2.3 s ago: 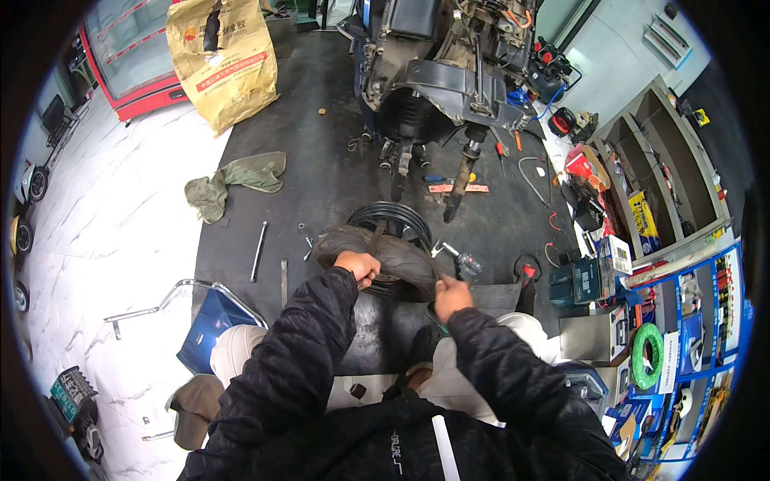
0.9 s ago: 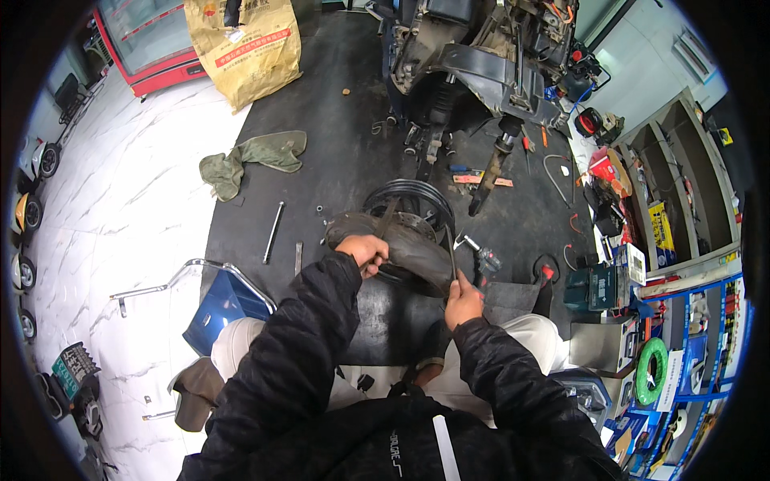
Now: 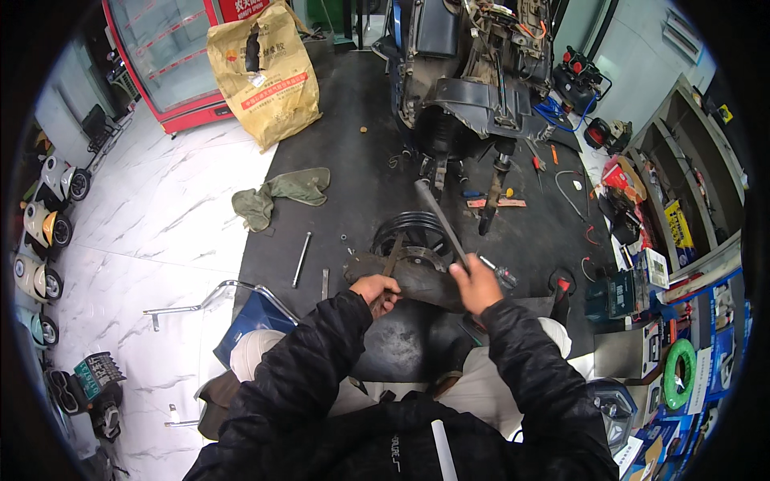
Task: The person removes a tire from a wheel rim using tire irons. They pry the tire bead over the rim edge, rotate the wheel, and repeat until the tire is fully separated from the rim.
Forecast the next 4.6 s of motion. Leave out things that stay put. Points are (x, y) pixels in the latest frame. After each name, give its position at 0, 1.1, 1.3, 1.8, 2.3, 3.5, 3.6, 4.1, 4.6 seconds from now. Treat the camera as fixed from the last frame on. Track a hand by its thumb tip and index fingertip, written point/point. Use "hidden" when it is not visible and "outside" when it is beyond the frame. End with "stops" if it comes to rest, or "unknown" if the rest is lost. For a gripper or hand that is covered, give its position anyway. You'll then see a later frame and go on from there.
black rubber tire: (409, 279) (402, 306) (407, 299) (422, 285) (418, 304) (321, 280) (322, 280) (316, 282) (336, 293)
black wheel rim: (413, 243) (402, 270) (410, 261) (431, 258) (426, 276) (447, 277) stops
flat steel tire iron: (392, 257) (354, 299) (352, 292) hidden hidden (392, 296) stops
flat steel tire iron: (443, 225) (376, 256) (386, 249) (414, 236) (415, 256) (429, 259) (434, 258) (421, 241) (404, 317)
left hand: (398, 288)/(395, 290) (356, 335)/(359, 338) (348, 333)/(356, 333) (356, 295)/(347, 301) (396, 295)/(360, 292) (304, 283)/(274, 242) (308, 280)/(274, 242) (306, 277)/(269, 245) (318, 288)/(283, 258)
right hand: (455, 267)/(463, 266) (408, 271)/(417, 245) (420, 262)/(428, 234) (442, 256)/(457, 232) (439, 281)/(454, 256) (449, 281)/(464, 261) (449, 280)/(466, 260) (439, 254)/(454, 254) (420, 331)/(423, 329)

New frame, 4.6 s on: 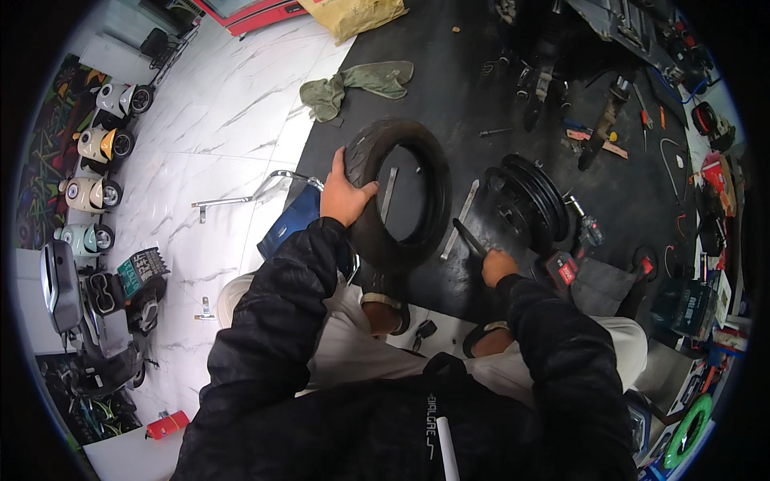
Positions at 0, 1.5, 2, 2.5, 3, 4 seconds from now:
black rubber tire: (397, 195) (414, 195) (421, 187) (445, 180) (430, 181) (439, 173)
flat steel tire iron: (472, 240) hidden (499, 247) stops
left hand: (376, 186)/(339, 147) (379, 170)/(347, 155) (372, 152)/(358, 111) (395, 147)/(392, 107) (410, 145)/(391, 99) (445, 148)/(428, 110)
right hand: (486, 262)/(489, 260) (440, 249)/(456, 252) (393, 226)/(406, 221) (387, 212)/(400, 208) (422, 242)/(431, 220) (570, 235)/(575, 226)

